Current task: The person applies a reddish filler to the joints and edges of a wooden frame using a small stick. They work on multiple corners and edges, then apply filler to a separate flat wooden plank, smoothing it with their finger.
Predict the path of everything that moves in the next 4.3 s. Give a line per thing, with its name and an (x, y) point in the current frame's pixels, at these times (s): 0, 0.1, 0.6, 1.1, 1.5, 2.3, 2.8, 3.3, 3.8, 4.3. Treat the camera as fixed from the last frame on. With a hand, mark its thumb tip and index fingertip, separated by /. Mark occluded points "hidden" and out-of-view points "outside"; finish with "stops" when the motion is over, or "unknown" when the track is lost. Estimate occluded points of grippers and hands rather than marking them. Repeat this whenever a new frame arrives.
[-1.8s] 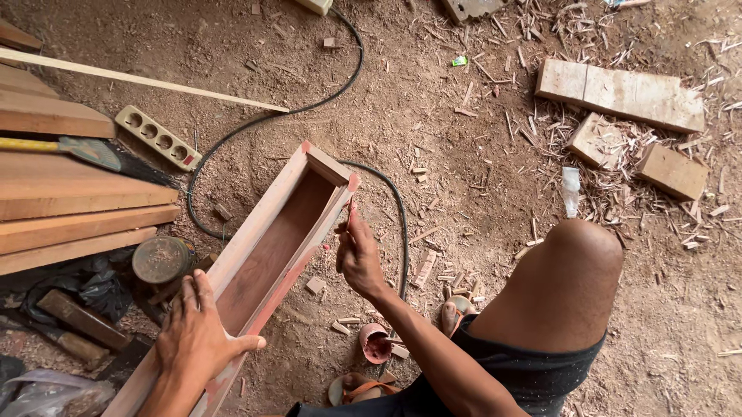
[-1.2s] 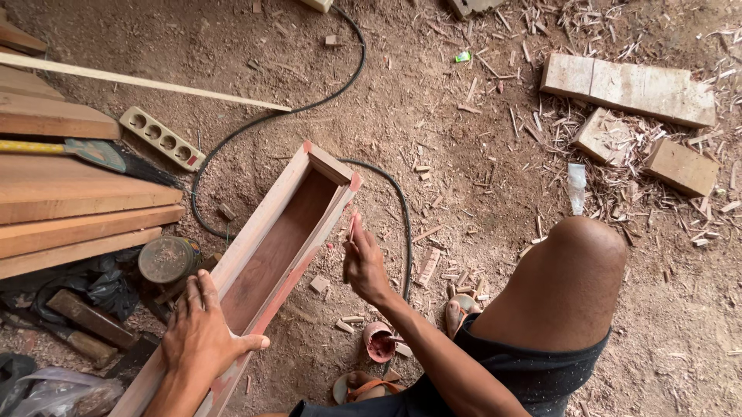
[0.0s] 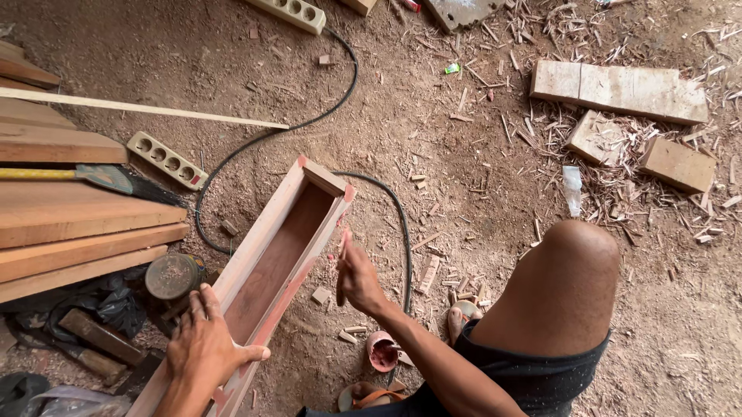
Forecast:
long wooden frame: (223, 334) (224, 334) (227, 333) (232, 334) (230, 334) (234, 337) (241, 334) (248, 328) (236, 342) (231, 343)
putty knife with dark handle: (343, 264) (339, 254) (339, 266) (347, 244) (349, 257) (408, 253) (391, 169) (379, 189) (401, 199) (383, 222)
left hand: (268, 355)/(197, 283) (268, 357)/(198, 284) (269, 353)/(199, 282) (274, 355)/(205, 282) (274, 353)/(204, 281) (285, 350)/(213, 276) (294, 346)/(225, 270) (268, 304)/(233, 260) (294, 347)/(222, 270) (279, 352)/(207, 281)
right hand: (335, 254)/(337, 219) (331, 247)/(343, 211) (334, 257)/(326, 227) (342, 241)/(346, 206) (343, 250)/(351, 210) (398, 256)/(392, 247) (352, 187)/(348, 169) (345, 206)/(345, 194) (397, 201)/(400, 200) (374, 219)/(363, 204)

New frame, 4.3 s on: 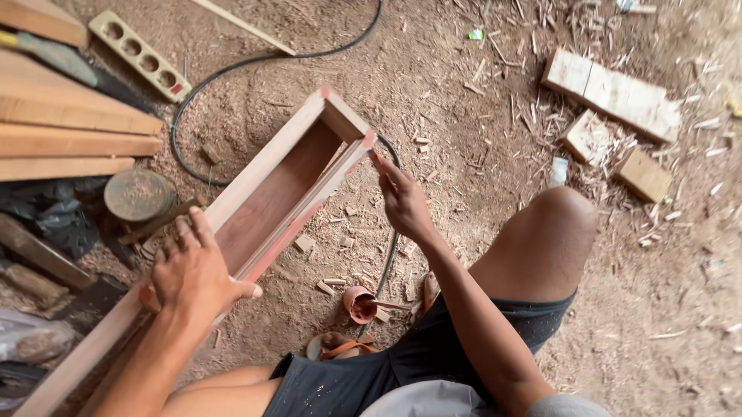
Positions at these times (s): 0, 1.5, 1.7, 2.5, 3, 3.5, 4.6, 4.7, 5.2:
long wooden frame: (209, 278) (199, 273) (199, 273) (210, 272) (212, 268) (210, 274) (220, 260) stops
putty knife with dark handle: (387, 177) (373, 183) (349, 216) (413, 113) (403, 159) (408, 201) (415, 122) (418, 125) (415, 172)
left hand: (261, 293)/(187, 206) (253, 298)/(180, 209) (255, 296)/(180, 208) (279, 289)/(206, 195) (280, 288)/(210, 191) (270, 288)/(201, 199) (282, 282)/(216, 192) (258, 242)/(200, 171) (282, 283)/(218, 191)
right hand: (379, 173)/(369, 155) (367, 180)/(362, 154) (342, 211)/(320, 192) (384, 141)/(391, 139) (371, 181)/(370, 175) (400, 206)/(402, 193) (375, 142)/(389, 139) (376, 145)/(391, 143) (381, 179)/(377, 173)

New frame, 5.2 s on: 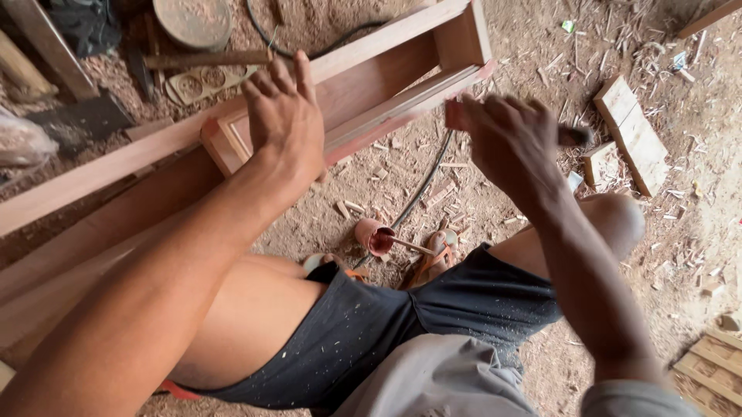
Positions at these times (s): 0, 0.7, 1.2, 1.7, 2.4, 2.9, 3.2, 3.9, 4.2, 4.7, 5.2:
long wooden frame: (267, 133) (259, 141) (257, 143) (257, 139) (254, 138) (255, 138) (253, 135) (251, 134) (250, 136) (256, 146) (256, 142)
putty knife with dark handle: (510, 125) (464, 122) (443, 125) (422, 136) (440, 126) (449, 111) (448, 105) (416, 120) (433, 115) (484, 155) (515, 88)
left hand: (319, 185)/(291, 55) (305, 183)/(269, 50) (300, 185)/(258, 52) (299, 184)/(260, 49) (296, 186)/(256, 52) (295, 186)/(255, 50) (293, 187)/(254, 49) (291, 185)/(250, 49) (290, 186)/(251, 50) (303, 186)/(262, 55) (316, 190)/(281, 59)
right hand: (471, 119)/(468, 111) (463, 112)/(464, 90) (440, 111)/(442, 88) (416, 125)/(419, 101) (438, 123)/(444, 102) (452, 97)/(466, 70) (450, 88)/(470, 64) (422, 107)/(422, 87) (438, 104)/(431, 87) (462, 122)/(457, 125) (473, 72)/(481, 78)

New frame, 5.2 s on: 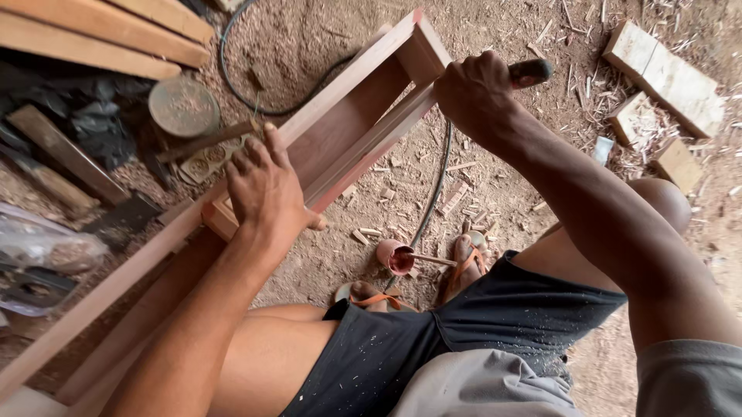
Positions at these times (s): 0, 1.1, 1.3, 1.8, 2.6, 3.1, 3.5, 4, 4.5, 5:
long wooden frame: (257, 203) (256, 200) (244, 202) (230, 195) (215, 189) (221, 196) (239, 219) (239, 223) (230, 240) (242, 238)
putty knife with dark handle: (496, 79) (476, 144) (464, 134) (446, 113) (433, 80) (424, 80) (448, 146) (515, 165) (453, 148) (428, 160)
left hand: (323, 231)/(262, 125) (304, 225)/(243, 122) (282, 223)/(223, 117) (238, 216)/(189, 110) (222, 209)/(183, 111) (235, 212)/(192, 108) (288, 229)/(231, 126) (276, 250)/(215, 151) (259, 271)/(201, 179) (272, 273)/(208, 180)
right hand: (449, 76)/(460, 79) (476, 139)/(471, 133) (462, 134)/(456, 126) (450, 120)/(442, 93) (420, 84)/(431, 54) (427, 93)/(420, 65) (457, 136)/(441, 126) (521, 158)/(502, 154) (453, 152)/(436, 136) (425, 168)/(413, 146)

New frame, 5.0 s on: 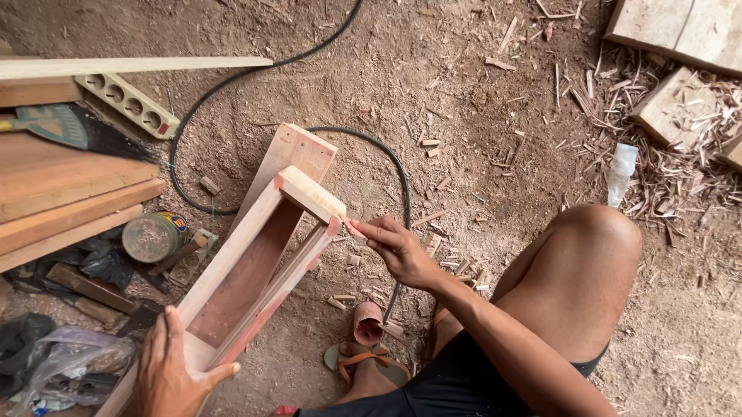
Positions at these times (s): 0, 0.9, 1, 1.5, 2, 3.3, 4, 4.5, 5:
putty knife with dark handle: (371, 235) (390, 229) (380, 229) (396, 240) (360, 241) (356, 234) (363, 230) stops
left hand: (237, 367)/(166, 305) (238, 366)/(167, 307) (239, 364)/(167, 305) (237, 365)/(168, 303) (228, 364)/(161, 304) (224, 359)/(152, 305) (224, 367)/(151, 311) (229, 367)/(151, 312) (231, 368)/(153, 312)
right hand: (369, 243)/(351, 226) (398, 236)/(375, 218) (396, 238)/(368, 216) (385, 243)/(378, 222) (353, 247)/(347, 223) (350, 237)/(342, 216) (363, 235)/(350, 219) (366, 233)/(349, 222) (363, 232)/(351, 214)

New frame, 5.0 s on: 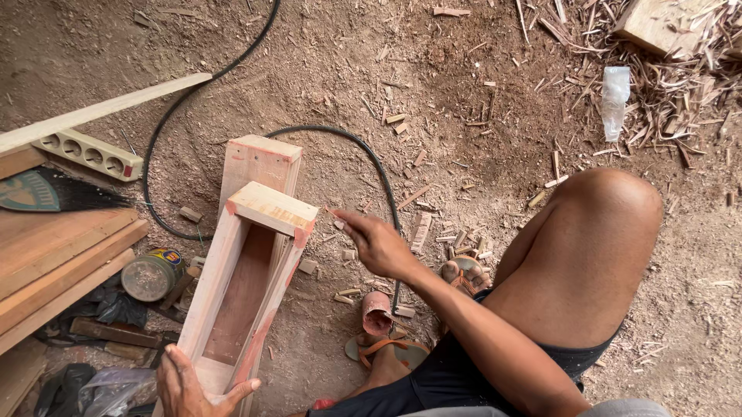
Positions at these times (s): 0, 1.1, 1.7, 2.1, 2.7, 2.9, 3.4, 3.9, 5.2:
putty knife with dark handle: (349, 225) (349, 227) (349, 223) (347, 224) (429, 241) (412, 238) (405, 285) (394, 273) (367, 213)
small pink cup of filler: (377, 314) (377, 314) (377, 314) (377, 314) (383, 307) (382, 309) (353, 273) (367, 272) (372, 272)
thin wooden stirring stick: (395, 320) (395, 320) (395, 320) (395, 320) (395, 320) (398, 316) (372, 277) (378, 265) (392, 266)
left hand: (256, 380)/(170, 345) (252, 376)/(167, 344) (255, 379)/(167, 343) (258, 374)/(169, 338) (376, 330)/(370, 283) (388, 317)/(377, 287) (371, 273)/(338, 255) (384, 272)/(355, 250) (359, 308)/(350, 290)
right hand: (346, 228)/(331, 213) (346, 222)/(340, 219) (345, 221)/(334, 209) (349, 237)/(335, 219) (433, 241)/(428, 237) (418, 239)/(425, 234) (385, 293)/(389, 275) (400, 278)/(397, 269) (373, 224)/(362, 205)

